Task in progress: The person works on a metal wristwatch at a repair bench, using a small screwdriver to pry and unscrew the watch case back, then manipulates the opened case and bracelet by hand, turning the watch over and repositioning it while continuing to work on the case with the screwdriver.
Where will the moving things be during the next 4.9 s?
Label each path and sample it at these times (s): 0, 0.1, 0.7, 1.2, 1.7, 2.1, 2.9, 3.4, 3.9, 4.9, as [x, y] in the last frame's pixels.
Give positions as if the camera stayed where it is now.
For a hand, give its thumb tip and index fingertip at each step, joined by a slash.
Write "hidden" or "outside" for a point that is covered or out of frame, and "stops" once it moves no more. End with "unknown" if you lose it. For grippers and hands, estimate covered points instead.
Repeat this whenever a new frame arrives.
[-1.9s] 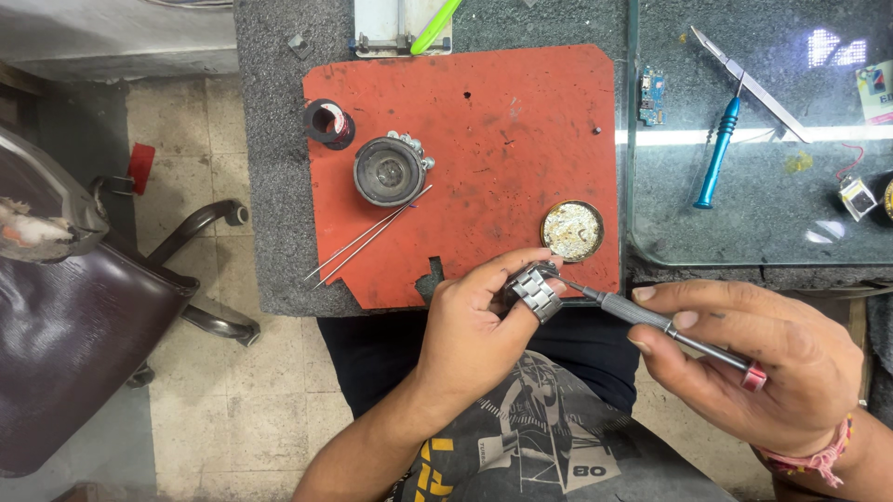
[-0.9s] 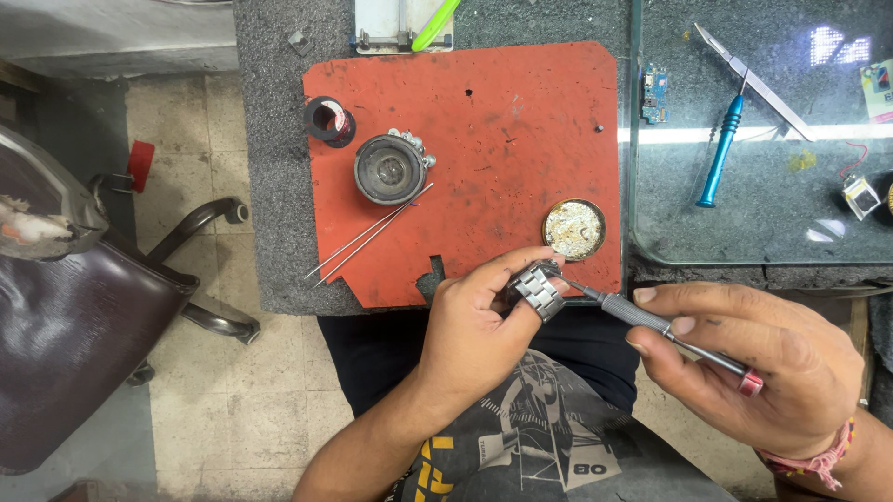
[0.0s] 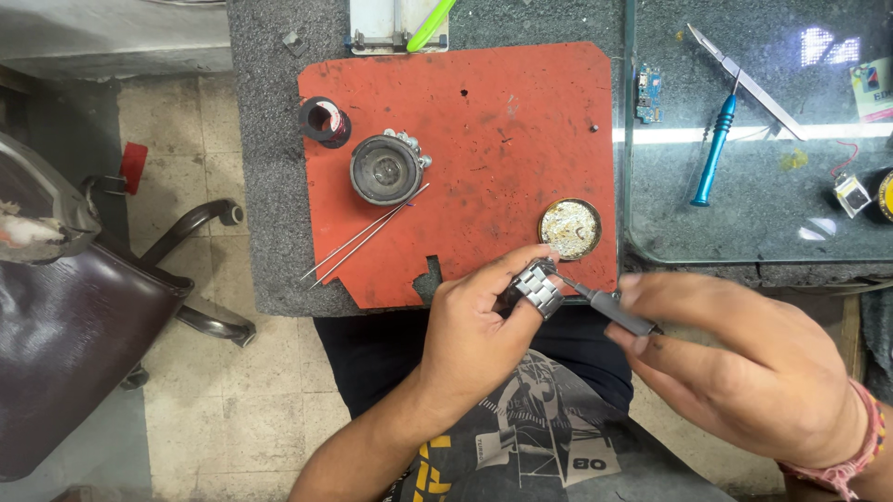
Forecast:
steel wristwatch with metal bracelet: [534, 286] [536, 288] [534, 289] [534, 290] [533, 288] [533, 289] [534, 290] [536, 291] [535, 288] [511, 321]
grey screwdriver with red cap: [635, 322] [639, 321] [635, 326] [634, 326] [628, 335] [629, 332] [626, 328] [633, 327] [627, 329] [678, 349]
left hand: [542, 288]/[550, 246] [544, 291]/[550, 249] [545, 292]/[551, 247] [546, 292]/[549, 248] [547, 290]/[549, 247] [550, 290]/[550, 250] [549, 292]/[552, 250] [550, 292]/[551, 251] [547, 289]/[548, 249] [505, 342]/[504, 297]
right hand: [624, 358]/[650, 335] [610, 348]/[652, 327] [606, 353]/[657, 327] [600, 349]/[647, 325] [612, 363]/[640, 345] [598, 350]/[646, 339] [612, 354]/[655, 337] [605, 354]/[643, 347] [601, 348]/[657, 340] [780, 337]/[746, 346]

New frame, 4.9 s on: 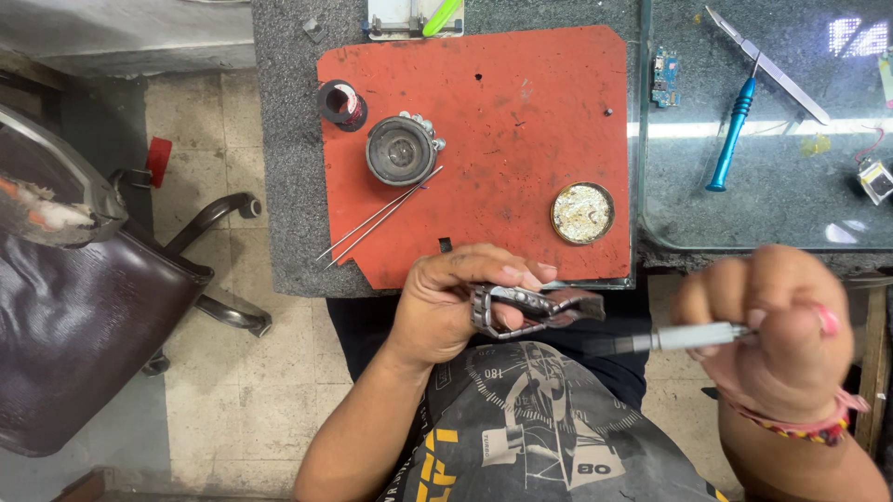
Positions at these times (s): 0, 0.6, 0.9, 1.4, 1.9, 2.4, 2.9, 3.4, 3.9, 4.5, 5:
steel wristwatch with metal bracelet: [522, 305] [532, 307] [530, 304] [548, 294] [551, 291] [523, 236] stops
grey screwdriver with red cap: [691, 336] [642, 340] [640, 341] [650, 322] [666, 320] [663, 284] [626, 291] [609, 289] stops
left hand: [515, 326]/[515, 281] [538, 334]/[533, 291] [536, 328]/[529, 286] [515, 311]/[536, 263] [552, 298]/[570, 267] [528, 261]/[534, 220] [529, 262]/[527, 221] [531, 261]/[523, 220] stops
right hand: [797, 322]/[762, 333] [562, 321]/[569, 293] [558, 315]/[565, 287] [580, 318]/[581, 278] [606, 311]/[586, 266] [725, 310]/[703, 279] [631, 302]/[650, 284] [610, 304]/[626, 291] [596, 291]/[627, 276] [597, 293]/[625, 278] [586, 308]/[637, 289]

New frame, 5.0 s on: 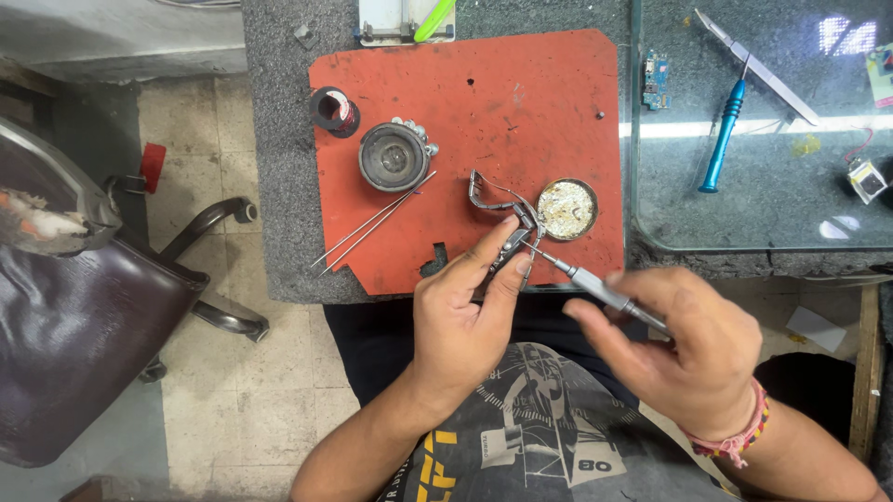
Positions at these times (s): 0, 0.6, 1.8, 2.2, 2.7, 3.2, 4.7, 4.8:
steel wristwatch with metal bracelet: [515, 234] [516, 235] [476, 241] [485, 241] [487, 246] stops
grey screwdriver with red cap: [607, 293] [611, 290] [622, 290] [606, 292] [593, 290] [589, 288] [585, 292] [580, 289]
left hand: [525, 261]/[517, 220] [525, 259]/[516, 217] [469, 244]/[477, 217] [497, 262]/[490, 213] [510, 264]/[495, 215] [511, 262]/[504, 222] stops
right hand: [582, 310]/[631, 291] [585, 291]/[619, 278] [613, 295]/[648, 289] [589, 295]/[617, 289] [578, 297]/[603, 286] [576, 295]/[600, 285] [573, 314]/[591, 288] [570, 312]/[588, 286]

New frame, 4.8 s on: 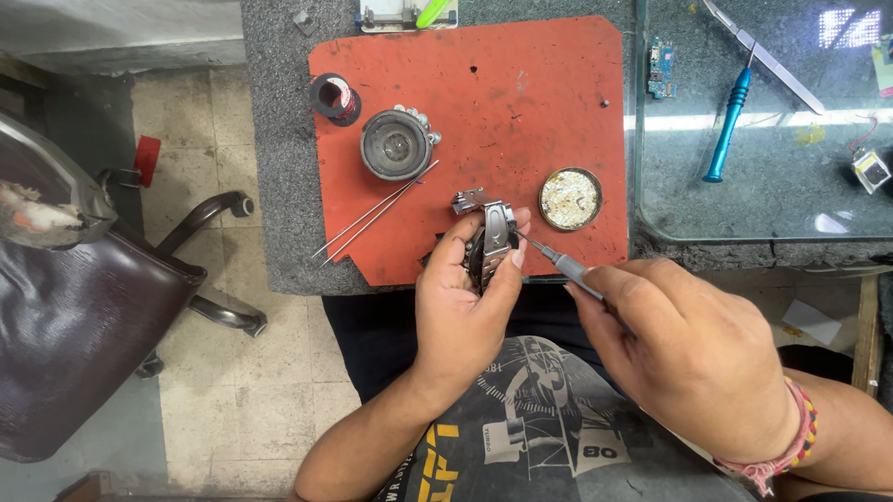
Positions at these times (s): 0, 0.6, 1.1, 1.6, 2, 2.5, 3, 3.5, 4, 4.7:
steel wristwatch with metal bracelet: [493, 243] [488, 238] [479, 233] [480, 235] [481, 232] [480, 231] [479, 231] [482, 231] [489, 237] [491, 239]
grey screwdriver with red cap: [583, 279] [587, 275] [579, 297] [577, 297] [560, 288] [556, 288] [562, 292] [572, 293] [559, 311] [542, 303]
left hand: [518, 254]/[510, 212] [514, 250]/[502, 209] [472, 239]/[487, 199] [477, 240]/[489, 201] [480, 241]/[491, 199] [480, 241]/[491, 199] [477, 240]/[491, 197] [475, 239]/[491, 197] [420, 261]/[490, 193] [419, 280]/[488, 199]
right hand: [573, 302]/[591, 276] [568, 292]/[599, 263] [565, 314]/[588, 291] [563, 315]/[586, 289] [566, 316]/[568, 294] [562, 321]/[563, 288] [546, 327]/[563, 286] [550, 311]/[577, 287] [548, 326]/[569, 298] [545, 329]/[550, 296]

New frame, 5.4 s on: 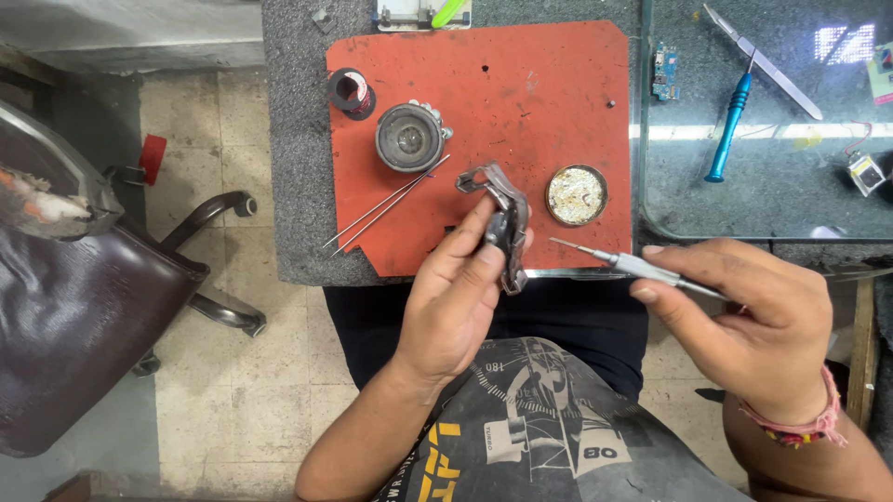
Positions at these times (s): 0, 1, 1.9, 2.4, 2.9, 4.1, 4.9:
steel wristwatch with metal bracelet: [504, 227] [560, 237] [535, 237] [518, 251] [497, 249] [499, 264] [574, 334]
grey screwdriver with red cap: [650, 272] [661, 161] [645, 179] [637, 202] [626, 252] [577, 249] [628, 270]
left hand: [497, 255]/[501, 196] [582, 280]/[534, 182] [530, 265]/[500, 181] [486, 254]/[495, 202] [460, 251]/[472, 198] [470, 277]/[459, 204] [567, 374]/[569, 332]
right hand: [642, 286]/[661, 251] [602, 259]/[611, 209] [611, 263]/[600, 219] [591, 289]/[589, 235] [557, 334]/[573, 278] [553, 322]/[555, 280] [614, 361]/[604, 309]

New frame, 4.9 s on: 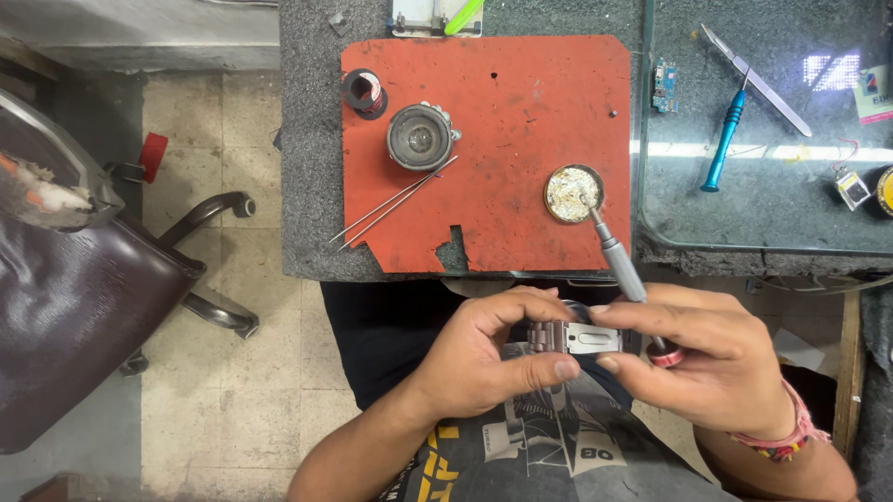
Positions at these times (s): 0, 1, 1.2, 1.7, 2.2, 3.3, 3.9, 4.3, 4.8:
steel wristwatch with metal bracelet: [572, 336] [565, 343] [565, 341] [570, 356] [560, 363] [506, 268] [517, 294] stops
grey screwdriver with red cap: [625, 275] [601, 291] [602, 287] [611, 308] [596, 316] [622, 235] [593, 223] [591, 224] [594, 232]
left hand: [564, 375]/[567, 334] [566, 365]/[549, 352] [557, 360]/[549, 347] [567, 384]/[560, 349] [560, 393]/[553, 383] [462, 238]/[448, 263] [508, 291]/[472, 311] [480, 261]/[455, 278] [480, 259]/[458, 278]
right hand: [610, 363]/[602, 312] [592, 382]/[584, 327] [581, 376]/[581, 325] [588, 396]/[595, 355] [579, 395]/[579, 361] [568, 335]/[587, 263] [537, 331]/[554, 257] [516, 344]/[547, 250] [518, 335]/[549, 257]

